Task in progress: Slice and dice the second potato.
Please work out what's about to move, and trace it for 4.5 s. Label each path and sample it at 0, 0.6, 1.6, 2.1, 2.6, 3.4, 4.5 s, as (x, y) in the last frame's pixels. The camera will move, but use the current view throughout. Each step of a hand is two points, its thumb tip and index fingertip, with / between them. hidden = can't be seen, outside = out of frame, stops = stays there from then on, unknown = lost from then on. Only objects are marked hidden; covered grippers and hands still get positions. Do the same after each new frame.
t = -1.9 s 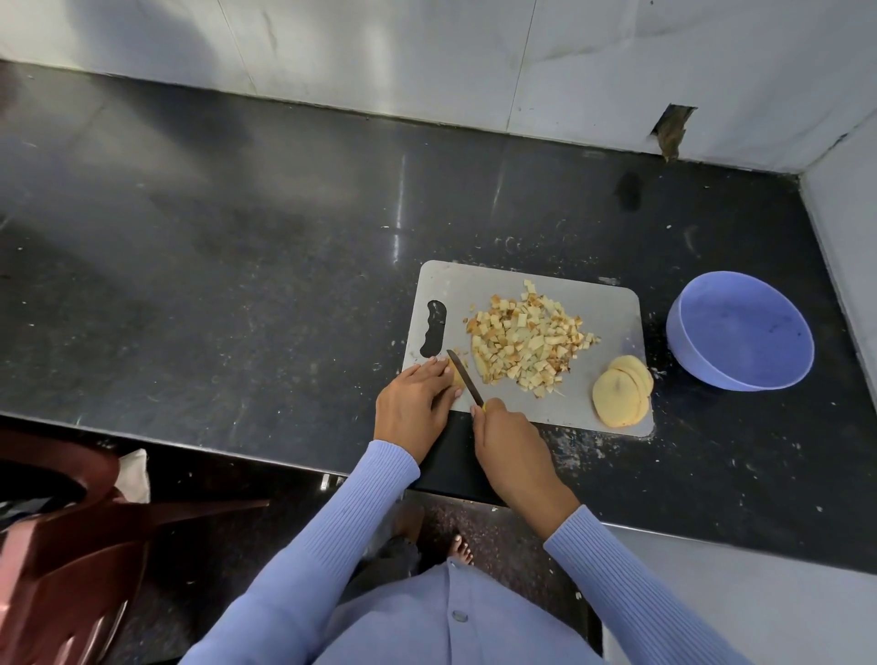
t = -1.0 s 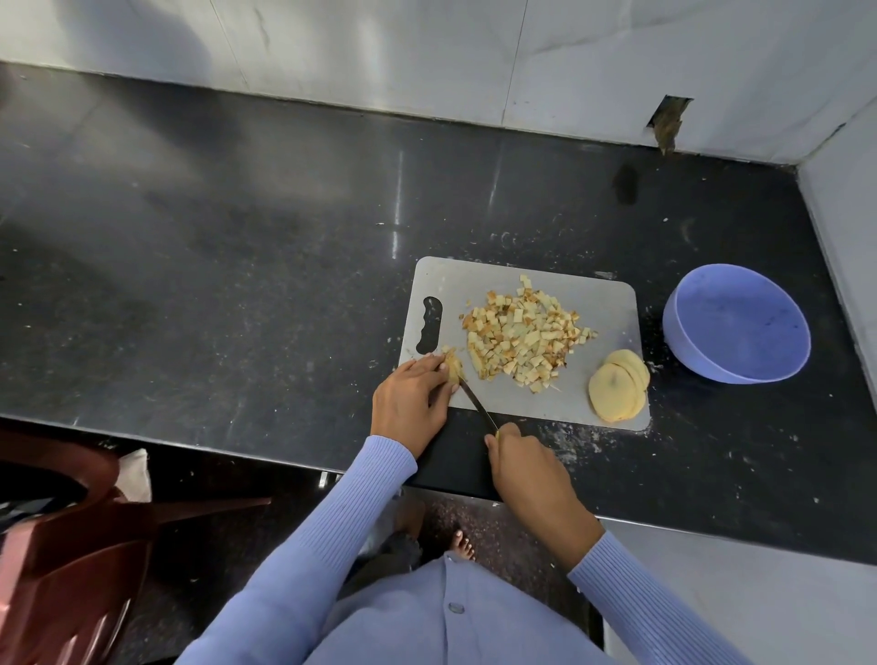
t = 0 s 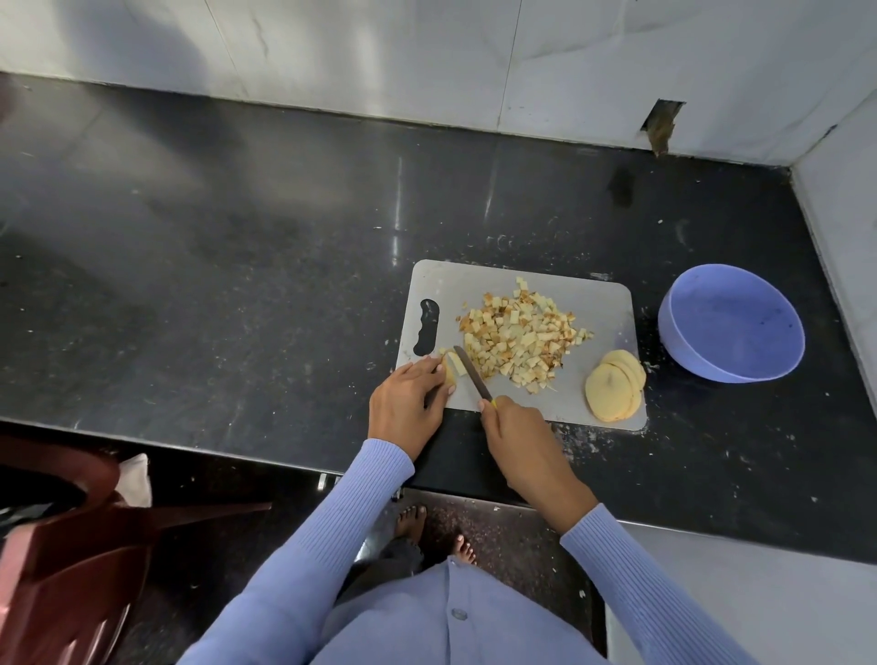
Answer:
yellow-handled knife: (485, 394) (491, 383) (463, 395) (461, 395) (490, 422) (466, 400) (463, 409)
left hand: (448, 392)/(443, 375) (448, 391)/(443, 375) (442, 390)/(438, 382) (440, 389)/(439, 382) (440, 384)/(439, 379) stops
right hand: (480, 397)/(489, 423) (485, 385)/(496, 408) (458, 397)/(471, 414) (458, 399)/(471, 412) (489, 427)/(500, 443) (461, 403)/(474, 425) (463, 414)/(476, 420)

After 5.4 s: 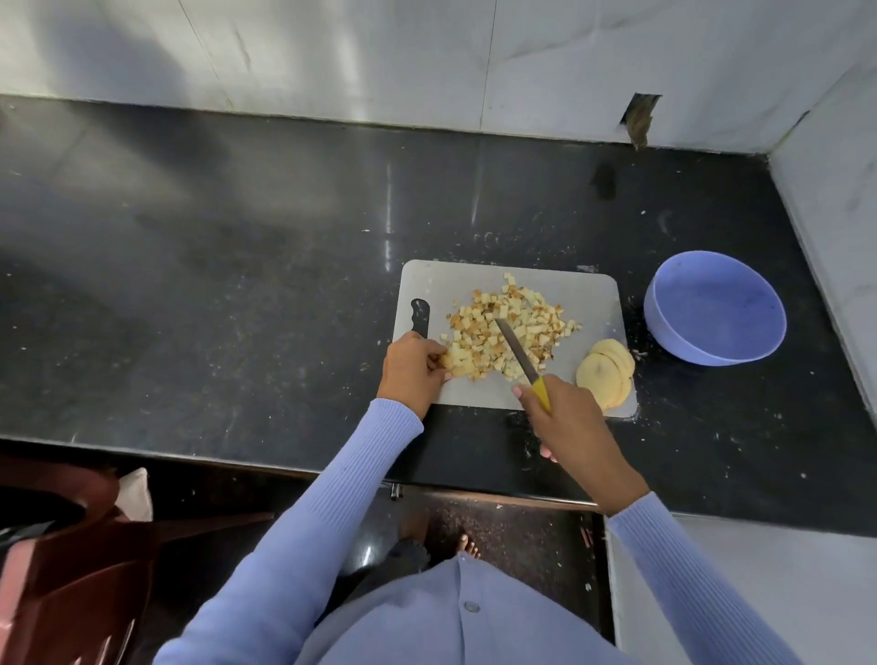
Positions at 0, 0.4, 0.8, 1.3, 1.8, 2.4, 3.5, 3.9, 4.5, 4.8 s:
yellow-handled knife: (532, 374) (488, 322) (512, 287) (555, 291) (528, 343) (548, 305) (684, 333) (700, 356) (651, 353) (578, 340)
round potato slice: (599, 381) (599, 381) (599, 381) (599, 381) (599, 381) (599, 381) (599, 381) (609, 377) (581, 365) (493, 364)
left hand: (445, 371)/(444, 351) (450, 355)/(463, 341) (448, 361)/(454, 340) (478, 362)/(466, 330) (478, 379)/(474, 361) (475, 328)/(482, 323) (561, 361)/(555, 338) (612, 406)/(610, 343) (577, 399)/(570, 344) (500, 395)/(482, 342)
right hand: (514, 383)/(533, 406) (467, 364)/(491, 343) (494, 324)/(507, 315) (523, 334)/(538, 327) (504, 386)/(524, 371) (516, 339)/(538, 334) (629, 351)/(644, 357) (655, 382)/(673, 389) (621, 377)/(633, 377) (552, 363)/(575, 374)

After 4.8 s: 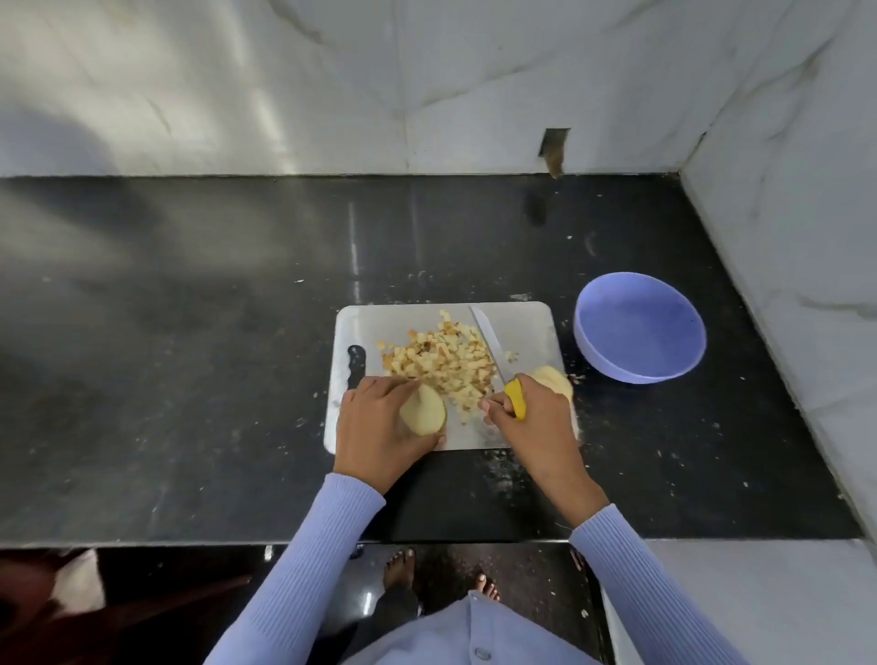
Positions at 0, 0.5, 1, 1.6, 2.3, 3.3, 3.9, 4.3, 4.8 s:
yellow-handled knife: (506, 374) (430, 391) (415, 425) (406, 426) (435, 448) (441, 453) (402, 429) (400, 431) (442, 458)
round potato slice: (421, 410) (351, 422) (363, 425) stops
left hand: (437, 438)/(415, 386) (386, 437)/(357, 398) (392, 448)/(368, 419) (394, 452)/(371, 424) (391, 421)/(376, 395) (384, 425)/(378, 404) (385, 429)/(378, 415) stops
right hand: (485, 399)/(504, 410) (415, 408)/(437, 419) (413, 431)/(428, 443) (408, 438)/(419, 440) (432, 456)/(446, 462) (441, 462)/(455, 465) (398, 431)/(415, 443) (405, 440)/(416, 447) (437, 468)/(452, 469)

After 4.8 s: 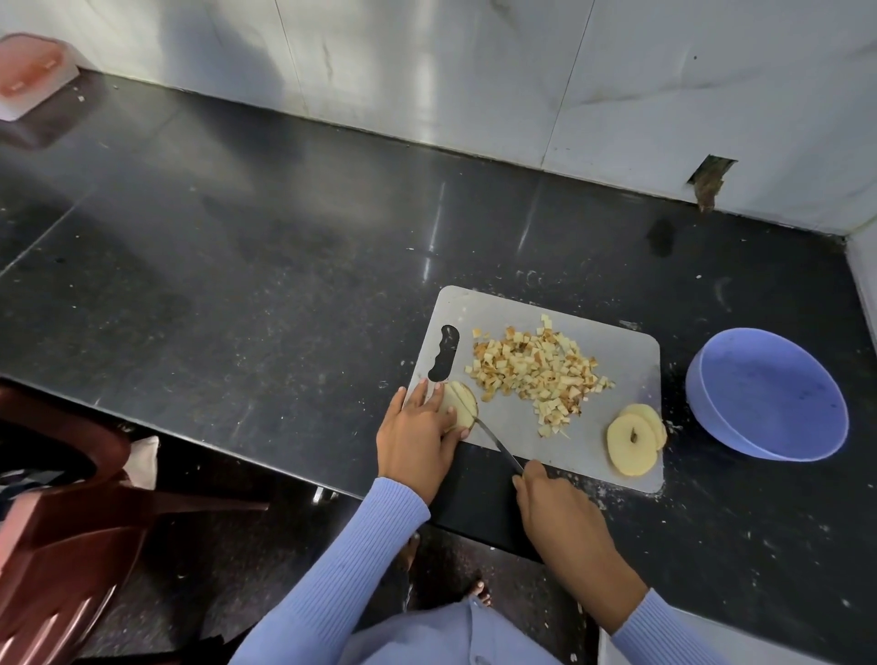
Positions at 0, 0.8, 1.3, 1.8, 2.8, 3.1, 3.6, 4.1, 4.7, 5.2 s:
yellow-handled knife: (514, 463) (482, 422) (477, 423) (493, 446) (507, 450) (500, 448) (484, 432) (475, 432) (503, 458) (472, 433)
left hand: (466, 416)/(460, 403) (459, 438)/(445, 437) (450, 435)/(446, 429) (451, 435)/(447, 429) (454, 435)/(446, 434) (454, 435)/(446, 434) (453, 439)/(447, 438) (452, 433)/(445, 441) (454, 436)/(445, 441) (445, 431)/(437, 428)
right hand: (509, 472)/(520, 477) (479, 423)/(490, 438) (473, 429)/(488, 444) (494, 456)/(504, 462) (503, 456)/(514, 473) (497, 454)/(507, 471) (481, 437)/(495, 456) (474, 440)/(485, 448) (501, 468)/(513, 477) (471, 438)/(485, 455)

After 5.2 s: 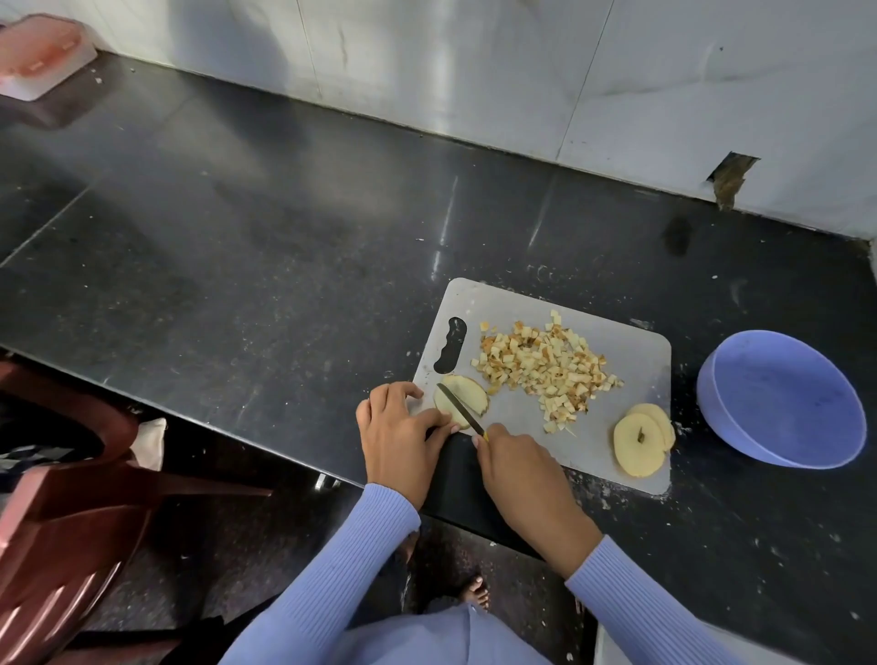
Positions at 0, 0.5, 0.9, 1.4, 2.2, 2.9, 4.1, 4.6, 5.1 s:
yellow-handled knife: (476, 426) (505, 467) (509, 466) (491, 439) (473, 436) (498, 461) (554, 447) (528, 435) (522, 419)
left hand: (449, 423)/(441, 420) (452, 423)/(441, 421) (452, 422)/(442, 421) (452, 424)/(442, 420) (444, 422)/(436, 419) (445, 423)/(436, 418) (460, 416)/(477, 385) (464, 426)/(467, 413) (471, 427)/(477, 374)
right hand: (474, 431)/(488, 449) (504, 476)/(515, 488) (509, 475)/(520, 490) (490, 446)/(503, 464) (475, 443)/(488, 451) (499, 470)/(508, 474) (546, 455)/(555, 484) (520, 440)/(529, 467) (515, 423)/(524, 451)

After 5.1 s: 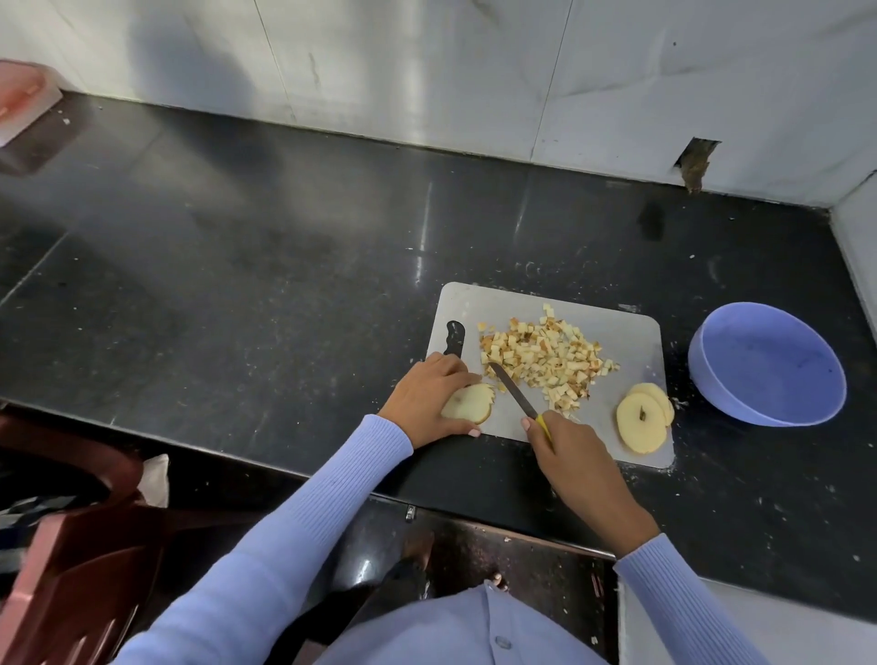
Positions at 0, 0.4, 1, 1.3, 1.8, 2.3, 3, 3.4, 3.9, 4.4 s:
yellow-handled knife: (529, 411) (535, 414) (542, 425) (536, 422) (513, 417) (501, 417) (515, 460) (527, 449) (525, 433) (514, 420)
left hand: (481, 425)/(480, 373) (477, 420)/(470, 372) (463, 421)/(474, 379) (468, 419)/(475, 394) (481, 429)/(471, 408) (484, 434)/(479, 418) (483, 432)/(478, 422) (480, 409)/(475, 409) (476, 400)/(480, 394) (475, 416)/(476, 412)
right hand: (523, 416)/(535, 442) (527, 419)/(538, 443) (533, 430)/(542, 454) (528, 427)/(537, 452) (508, 425)/(519, 448) (496, 422)/(507, 438) (512, 472)/(517, 478) (521, 457)/(528, 472) (517, 439)/(524, 454) (508, 425)/(517, 439)

